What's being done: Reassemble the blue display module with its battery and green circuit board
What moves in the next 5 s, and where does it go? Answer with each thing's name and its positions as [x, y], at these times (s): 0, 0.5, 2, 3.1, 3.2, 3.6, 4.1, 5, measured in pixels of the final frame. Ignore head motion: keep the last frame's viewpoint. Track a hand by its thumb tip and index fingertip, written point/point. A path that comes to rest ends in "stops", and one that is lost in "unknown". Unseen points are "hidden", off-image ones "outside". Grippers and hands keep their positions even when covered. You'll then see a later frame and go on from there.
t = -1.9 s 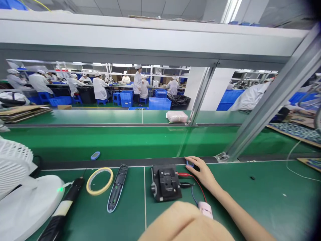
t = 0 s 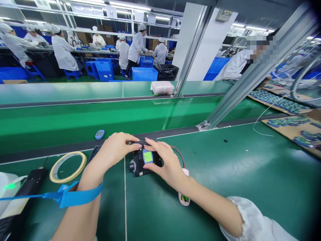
blue display module: [100, 135] [100, 135] [100, 135] [100, 135] [100, 135] [100, 135] [100, 135] [177, 124]
left hand: [141, 145]/[141, 143] [142, 145]/[140, 143] [149, 162]/[147, 147] [149, 162]/[146, 150] stops
right hand: [144, 165]/[147, 139] [144, 164]/[147, 139] [155, 153]/[148, 151] [148, 149]/[148, 149] [148, 148]/[149, 149] [148, 149]/[151, 153] [153, 165]/[154, 170] [175, 125]/[176, 118]

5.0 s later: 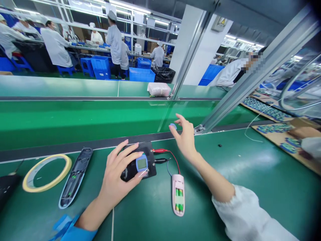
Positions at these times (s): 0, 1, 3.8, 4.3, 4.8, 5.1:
blue display module: [142, 163] [113, 167] hidden hidden hidden hidden
blue display module: [173, 127] [136, 166] hidden hidden hidden hidden
black electric screwdriver: [6, 189] [6, 189] [6, 189] [6, 189] [292, 180] [264, 175]
green circuit board: hidden hidden hidden hidden outside [147, 217]
left hand: [141, 167]/[140, 154] [111, 166]/[112, 159] unknown
right hand: [170, 128]/[172, 120] [140, 174]/[134, 156] unknown

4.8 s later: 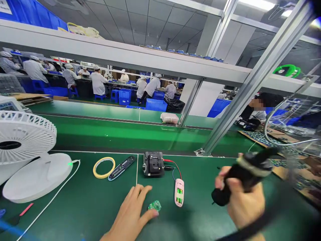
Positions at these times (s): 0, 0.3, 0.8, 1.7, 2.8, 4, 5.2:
black electric screwdriver: [242, 177] [229, 176] [184, 170] [179, 172] [178, 175] [192, 172] [109, 200]
green circuit board: [155, 206] [158, 200] [157, 201] [157, 197] [159, 202] [157, 201] hidden
left hand: [156, 212]/[155, 195] [160, 204]/[161, 197] [161, 206]/[163, 197] [163, 200]/[163, 200] [163, 197]/[162, 200] [161, 187]/[161, 193] unknown
right hand: [251, 174]/[238, 164] [255, 159]/[229, 150] [194, 168]/[177, 159] [187, 178]/[167, 168] [193, 183]/[168, 172] [217, 183]/[188, 167] [110, 191]/[94, 201]

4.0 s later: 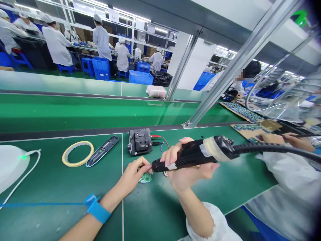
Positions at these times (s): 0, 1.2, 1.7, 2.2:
black electric screwdriver: [193, 154] [89, 188] [62, 190] [24, 192]
right hand: [221, 160]/[182, 144] [84, 183]/[63, 199] [28, 226]/outside [142, 189]/[142, 174]

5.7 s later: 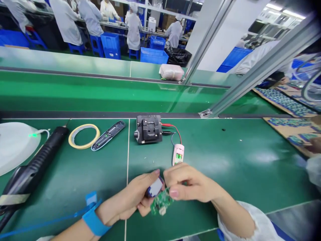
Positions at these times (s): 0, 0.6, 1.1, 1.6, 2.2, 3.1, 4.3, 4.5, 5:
green circuit board: [162, 202] [153, 185] stops
blue display housing: [154, 187] [144, 158] [149, 162] [147, 161] [151, 162] [153, 159] [146, 160] [145, 159] [148, 180]
white square backlight panel: [156, 187] hidden hidden [147, 163] [151, 165] [153, 163] [170, 157] [171, 156] [167, 155]
left hand: [163, 168]/[159, 190] [150, 156]/[152, 154] [154, 163]/[157, 161] [147, 150]/[155, 164] [151, 157]/[156, 164] [150, 161]/[153, 155] [139, 152]/[156, 159] [140, 151]/[153, 155] [161, 173]/[162, 159]
right hand: [169, 188]/[180, 195] [155, 169]/[165, 177] [156, 160]/[161, 169] [162, 161]/[156, 157] [159, 165]/[154, 160] [155, 163]/[156, 162] [177, 148]/[161, 151] [177, 148]/[162, 149] [173, 147]/[160, 148]

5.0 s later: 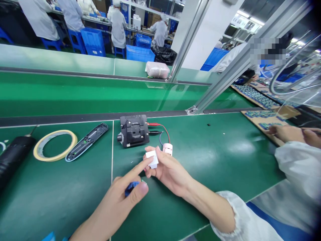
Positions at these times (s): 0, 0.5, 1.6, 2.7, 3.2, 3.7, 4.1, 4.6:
blue display housing: [132, 188] [125, 177] [128, 179] [128, 185] [126, 182] [123, 180] [123, 180] [126, 180]
white square backlight panel: [152, 158] [152, 157] [158, 159] [148, 167] [146, 166] [143, 162] [143, 163] [150, 157]
left hand: [146, 179]/[149, 162] [136, 163]/[128, 147] [146, 172]/[148, 170] [146, 179]/[145, 188] [149, 175]/[144, 186] [143, 169]/[141, 180] [146, 169]/[145, 179] [143, 169]/[144, 163]
right hand: [158, 149]/[145, 151] [158, 149]/[147, 149] [166, 150]/[152, 147] [144, 168]/[148, 165] [157, 149]/[151, 145] [153, 153]/[145, 144] [149, 160]/[138, 154] [158, 155]/[145, 149]

